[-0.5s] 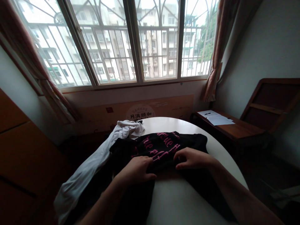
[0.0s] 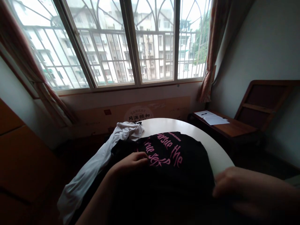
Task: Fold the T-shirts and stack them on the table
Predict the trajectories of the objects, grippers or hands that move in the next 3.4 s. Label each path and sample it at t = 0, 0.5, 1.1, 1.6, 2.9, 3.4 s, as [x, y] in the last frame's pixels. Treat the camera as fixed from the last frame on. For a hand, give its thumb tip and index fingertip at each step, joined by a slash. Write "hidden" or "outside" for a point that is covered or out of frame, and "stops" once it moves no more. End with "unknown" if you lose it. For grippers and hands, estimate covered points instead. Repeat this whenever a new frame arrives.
black T-shirt with pink lettering: [162, 172] [165, 179] [163, 178] [167, 184] [173, 191] [170, 188]
left hand: [148, 163]/[148, 164] [140, 153]/[138, 153] [130, 151]/[130, 148] [143, 167]/[139, 165] [174, 158]/[182, 156] [172, 156]/[177, 157]

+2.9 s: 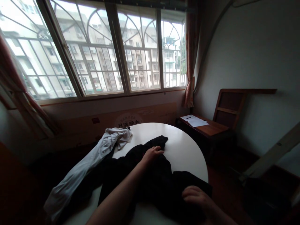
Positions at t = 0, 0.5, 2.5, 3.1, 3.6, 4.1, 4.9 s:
black T-shirt with pink lettering: [154, 180] [151, 177] hidden hidden [154, 157] [154, 165] [153, 163]
right hand: [190, 220]/[182, 207] outside/[182, 208] unknown

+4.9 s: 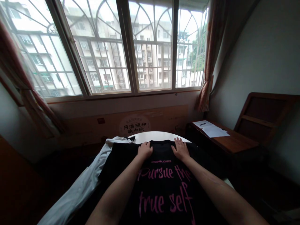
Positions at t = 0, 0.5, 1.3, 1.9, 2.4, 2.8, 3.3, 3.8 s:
black T-shirt with pink lettering: [163, 194] [163, 195] [164, 196] [166, 202] [166, 204] [166, 204] [166, 202] [166, 200]
left hand: [153, 148]/[151, 143] [155, 147]/[152, 142] [151, 148]/[148, 143] [154, 151]/[152, 146] [158, 155]/[151, 148] unknown
right hand: [171, 147]/[174, 141] [170, 148]/[172, 141] [170, 147]/[174, 142] [170, 147]/[173, 142] [171, 147]/[173, 140] [162, 163]/[163, 153] [172, 151]/[172, 146] [169, 147]/[170, 142]

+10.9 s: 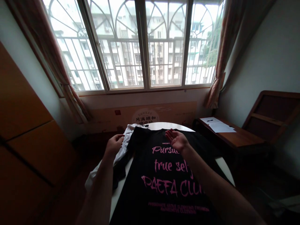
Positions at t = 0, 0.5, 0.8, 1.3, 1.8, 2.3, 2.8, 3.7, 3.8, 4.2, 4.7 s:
black T-shirt with pink lettering: [172, 175] [172, 170] [173, 165] [172, 165] [172, 165] stops
left hand: [125, 138]/[125, 137] [135, 133]/[134, 133] [136, 136]/[134, 134] [138, 129]/[138, 129] [122, 134]/[121, 134] [132, 135]/[131, 129] [132, 136]/[131, 131] [123, 143]/[121, 143] [123, 145]/[121, 143] [122, 140]/[123, 139] [124, 135]/[123, 138]
right hand: [172, 134]/[171, 131] [150, 134]/[151, 133] [150, 137]/[152, 135] [148, 138]/[149, 135] [142, 142]/[142, 135] [144, 139]/[145, 134] [150, 136]/[151, 132] [139, 144]/[137, 142] [140, 142]/[138, 140] [141, 143]/[140, 140] [147, 138]/[147, 136]

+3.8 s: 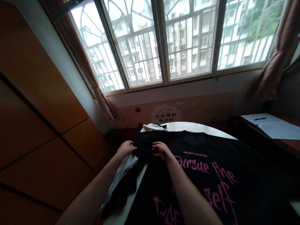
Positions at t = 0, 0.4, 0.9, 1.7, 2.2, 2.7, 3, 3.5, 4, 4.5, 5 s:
left hand: [136, 148]/[135, 146] [136, 143]/[136, 142] [138, 136]/[137, 140] [154, 132]/[155, 128] [159, 144]/[160, 139] [166, 150]/[161, 144] [151, 156]/[154, 147] [152, 160]/[156, 151] [156, 140]/[158, 138] [153, 162]/[159, 160] [160, 165]/[162, 163]
right hand: [154, 147]/[153, 144] [155, 148]/[154, 145] [163, 142]/[163, 139] [167, 137]/[161, 136] unknown

